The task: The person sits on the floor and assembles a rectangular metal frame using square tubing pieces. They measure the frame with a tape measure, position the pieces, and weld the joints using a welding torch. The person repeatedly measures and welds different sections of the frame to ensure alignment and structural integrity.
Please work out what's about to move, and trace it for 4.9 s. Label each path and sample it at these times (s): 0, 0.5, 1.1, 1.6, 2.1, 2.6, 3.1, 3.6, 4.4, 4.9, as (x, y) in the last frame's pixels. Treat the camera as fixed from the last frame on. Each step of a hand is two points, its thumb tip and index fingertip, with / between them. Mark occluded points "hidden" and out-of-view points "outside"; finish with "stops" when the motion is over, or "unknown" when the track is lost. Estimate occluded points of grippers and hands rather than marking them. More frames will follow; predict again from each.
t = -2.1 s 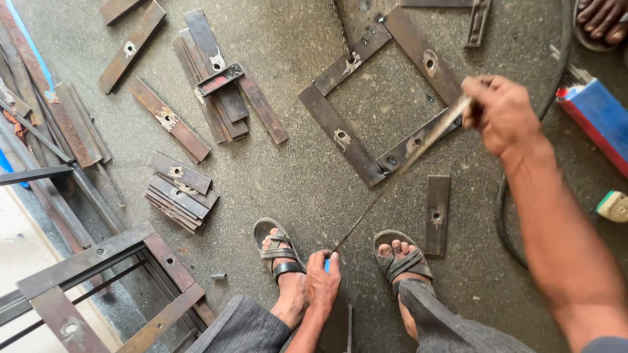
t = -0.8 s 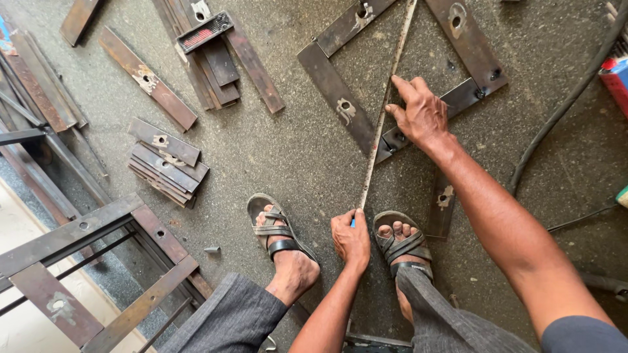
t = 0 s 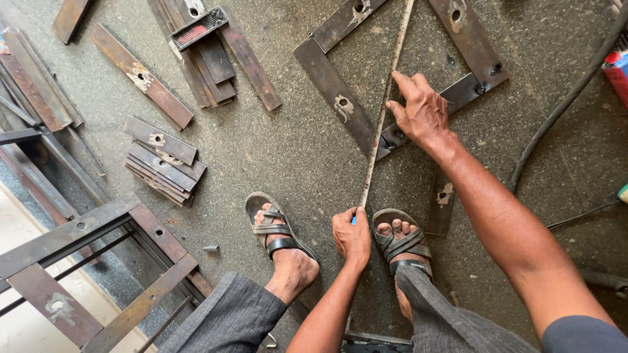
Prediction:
blue tape measure: (354, 221) (354, 219) (355, 218) (383, 189) (492, 146) (547, 84) (562, 62) (571, 49) (576, 46) (533, 150)
left hand: (361, 208)/(357, 210) (361, 209)/(356, 210) (361, 209)/(357, 211) (382, 186)/(380, 184) (459, 134)/(452, 135) (351, 97)/(342, 103) stops
right hand: (389, 107)/(396, 72) (390, 107)/(397, 72) (391, 106)/(398, 72) (391, 205)/(394, 168) (472, 150)/(476, 132) (527, 100)/(535, 85) (527, 86)/(529, 78) (536, 73)/(531, 67) (536, 70)/(534, 64) (499, 161)/(510, 137)

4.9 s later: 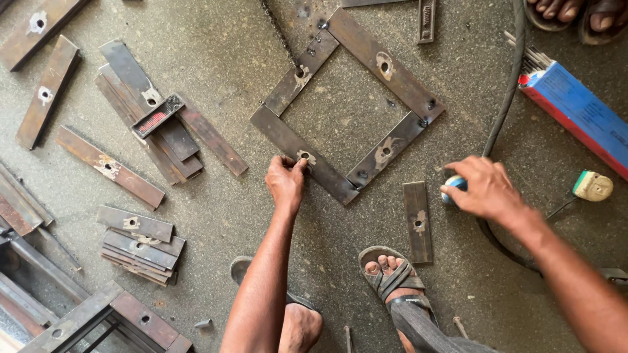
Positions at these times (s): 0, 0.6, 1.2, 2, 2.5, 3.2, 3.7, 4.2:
blue tape measure: (453, 188) (492, 218) stops
short flat steel bar with a hole: (418, 223) (431, 229) (442, 239) (466, 138) (491, 139) (477, 155) (456, 152) (440, 154)
left hand: (302, 162)/(293, 166) (306, 159)/(292, 163) (308, 150)/(282, 158) (310, 155)/(280, 155) (313, 156)/(278, 155) (308, 156)/(274, 154) stops
right hand: (445, 188)/(447, 165) (417, 233)/(425, 189) (427, 247)/(455, 241) (449, 143)/(475, 132) (474, 137)/(490, 132) (456, 153)/(481, 148) (448, 154)/(480, 144) (439, 156)/(470, 141)

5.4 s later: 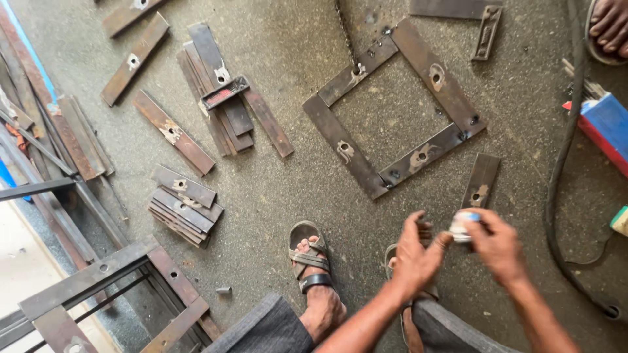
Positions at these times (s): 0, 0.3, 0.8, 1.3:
blue tape measure: (465, 227) (408, 235) (376, 250) (355, 251)
left hand: (447, 233)/(418, 211) (436, 240)/(393, 205) (390, 248)/(372, 231) (361, 242)/(357, 242)
right hand: (468, 223)/(467, 215) (412, 219)/(409, 220) (401, 206)/(402, 205) (394, 142)/(400, 112)

